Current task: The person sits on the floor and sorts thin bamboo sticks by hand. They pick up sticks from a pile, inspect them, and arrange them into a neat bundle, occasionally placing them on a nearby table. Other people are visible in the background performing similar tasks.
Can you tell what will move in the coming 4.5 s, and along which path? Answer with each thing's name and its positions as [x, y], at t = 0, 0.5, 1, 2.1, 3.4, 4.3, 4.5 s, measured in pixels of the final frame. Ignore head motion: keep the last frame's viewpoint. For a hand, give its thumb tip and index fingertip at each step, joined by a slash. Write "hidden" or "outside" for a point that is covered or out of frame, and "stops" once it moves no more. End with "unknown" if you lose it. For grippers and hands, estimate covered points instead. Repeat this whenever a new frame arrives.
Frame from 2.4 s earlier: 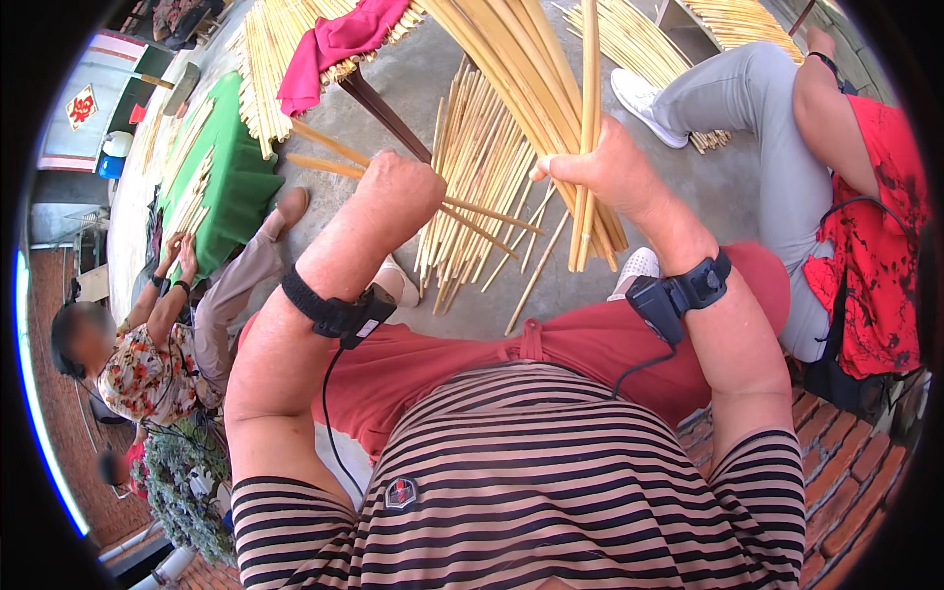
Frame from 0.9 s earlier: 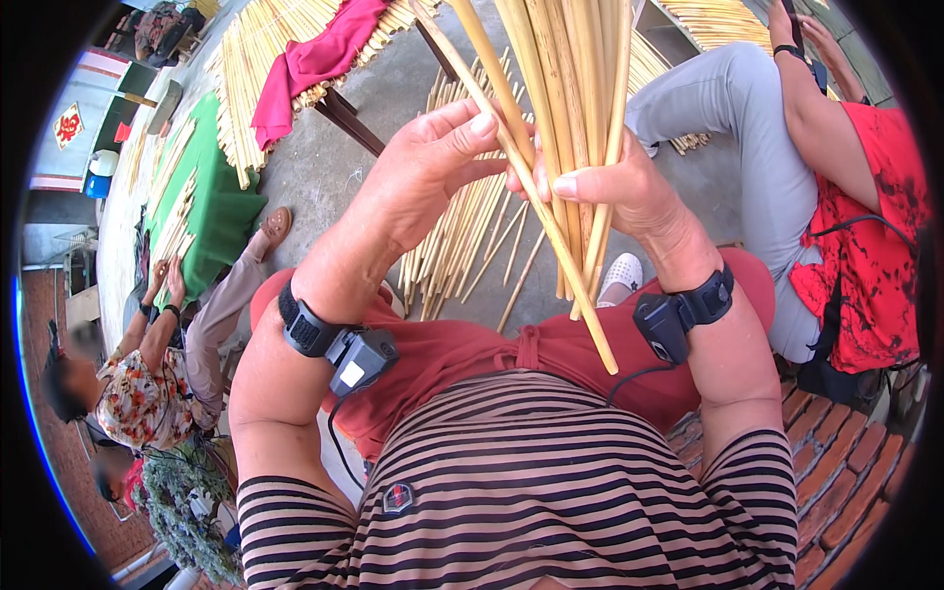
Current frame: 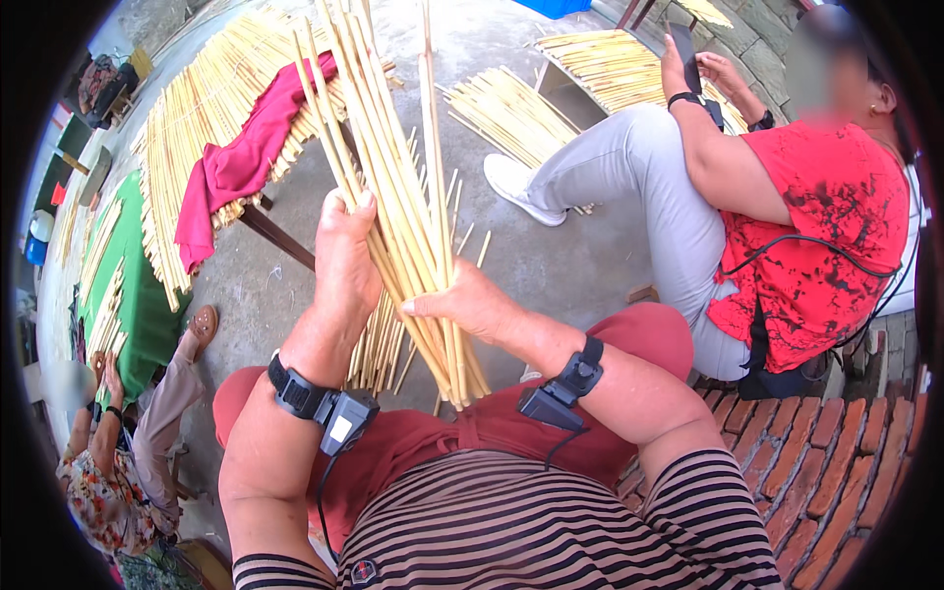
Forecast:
thick bundle of bamboo sticks: [395, 199] [406, 225] [407, 222] [425, 245] [541, 204] [194, 4] [185, 90]
left hand: [367, 188]/[377, 183] [400, 200]/[462, 205] [427, 190]/[422, 180] [446, 172]/[438, 140] [436, 310]/[435, 281] [186, 38]/outside [197, 84]/[219, 38]
right hand: [408, 301]/[402, 258] [419, 331]/[391, 313] [400, 288]/[425, 212] [418, 315]/[408, 284] [530, 248]/[518, 226] [437, 292]/[415, 265] [431, 315]/[412, 288]

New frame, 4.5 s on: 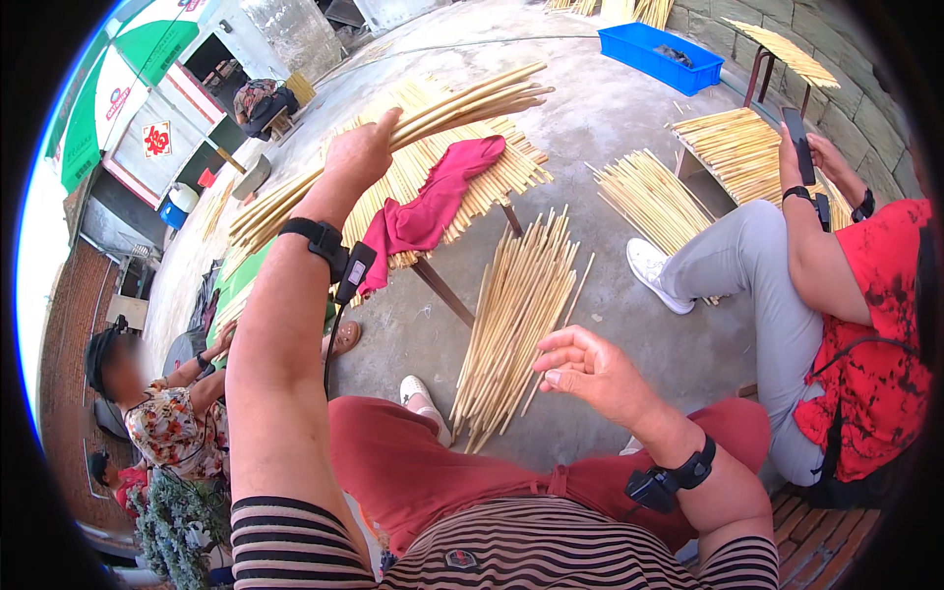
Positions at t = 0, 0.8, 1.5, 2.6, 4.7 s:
thick bundle of bamboo sticks: [369, 147] [418, 162] [415, 163] [373, 187] [373, 187]
left hand: [381, 148]/[398, 112] [440, 178]/[434, 137] [407, 158]/[418, 136] [485, 354]/[486, 343] [479, 382]/[486, 382]
right hand: [552, 373]/[543, 351] [564, 382]/[555, 365] [558, 389]/[551, 374] [562, 233]/[561, 221] [597, 257]/[592, 248]

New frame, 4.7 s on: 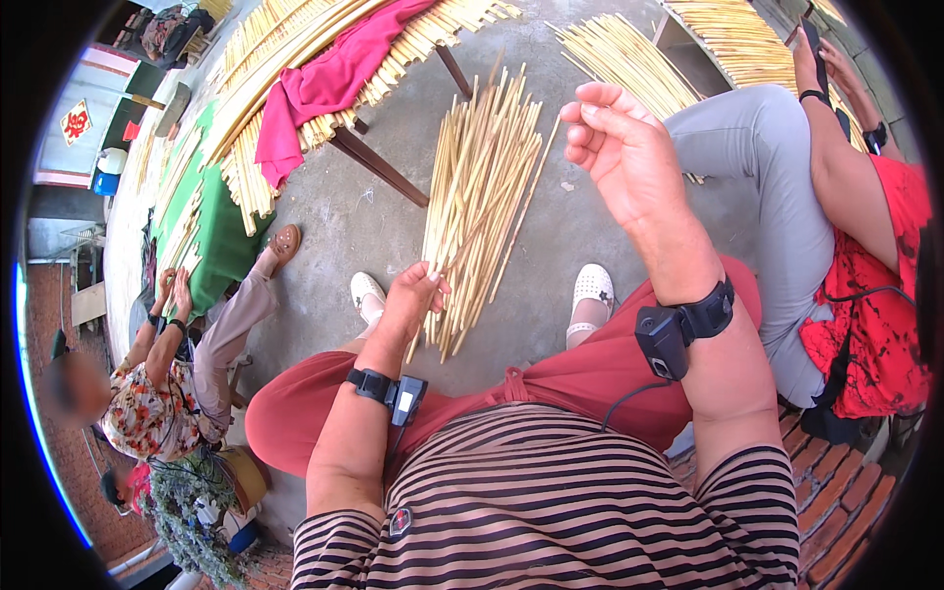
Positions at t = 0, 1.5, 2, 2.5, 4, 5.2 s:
small bundle of bamboo sticks: hidden [601, 156] [544, 184] [588, 151] [557, 145] [584, 80]
left hand: [436, 273]/[444, 272] [356, 265]/[355, 253] [502, 230]/[526, 231] [437, 246]/[497, 241] [550, 272]/[563, 270] [518, 256]/[529, 266]
right hand: [591, 107]/[583, 94] [563, 148]/[540, 155] [527, 167]/[507, 160] [588, 110]/[578, 104] [534, 151]/[514, 153] [563, 129]/[541, 140]

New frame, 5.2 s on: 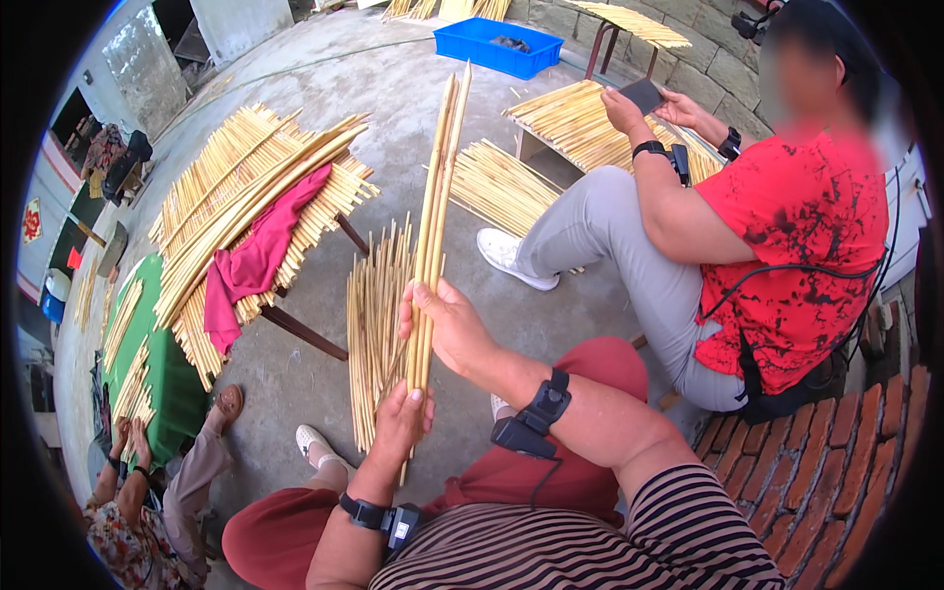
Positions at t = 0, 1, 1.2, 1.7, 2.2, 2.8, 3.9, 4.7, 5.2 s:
small bundle of bamboo sticks: [434, 236] [443, 285] [434, 296] [455, 264] [464, 269] [450, 280] [444, 272] [318, 404] [324, 332]
left hand: [418, 387]/[431, 393] [352, 385]/[401, 368] [342, 378]/[386, 363] [330, 378]/[336, 378] [383, 401]/[373, 394] [410, 422]/[408, 428] [346, 370]/[343, 368] [214, 408]/[215, 388] [351, 347]/[350, 313]
right hand: [421, 284]/[408, 296] [434, 263]/[424, 262] [427, 266]/[414, 263] [466, 221]/[456, 215] [468, 240]/[451, 236] [452, 249]/[435, 248] [429, 275]/[419, 276] [361, 422]/[346, 414] [376, 387]/[360, 373]

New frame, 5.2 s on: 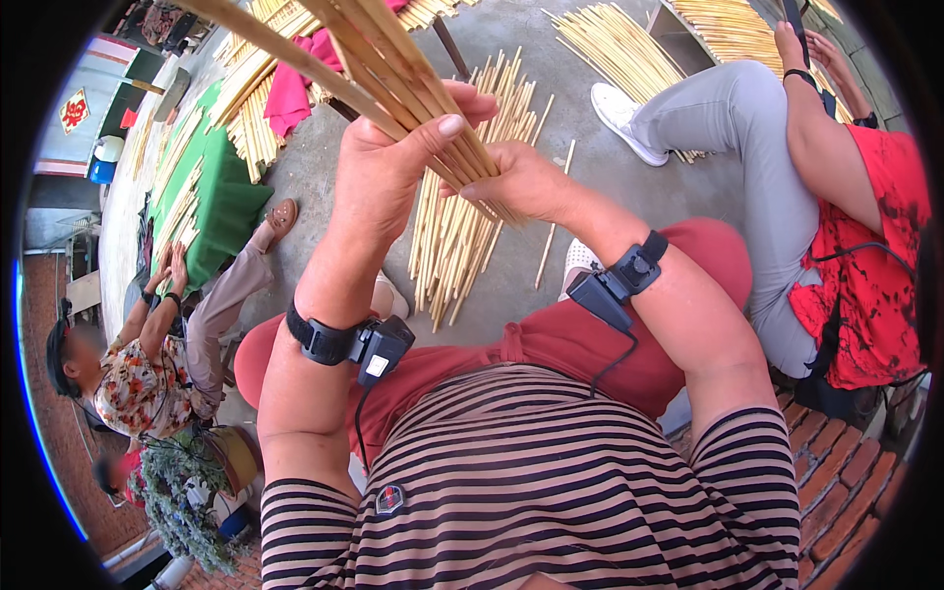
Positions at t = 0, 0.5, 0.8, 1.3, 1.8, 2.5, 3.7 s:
small bundle of bamboo sticks: [420, 111] [523, 180] [415, 120] [333, 91] [314, 91] [306, 89] [344, 106]
left hand: [462, 118]/[464, 87] [535, 195]/[541, 185] [395, 81]/[403, 67] [250, 56]/[256, 48] [276, 57]/[276, 44] [291, 60]/[291, 42] [317, 45]/[334, 37]
right hand: [464, 194]/[447, 176] [518, 239]/[520, 219] [499, 220]/[485, 192] [540, 108]/[486, 133] [515, 101]/[452, 139] [491, 106]/[455, 130] [461, 253]/[457, 262]

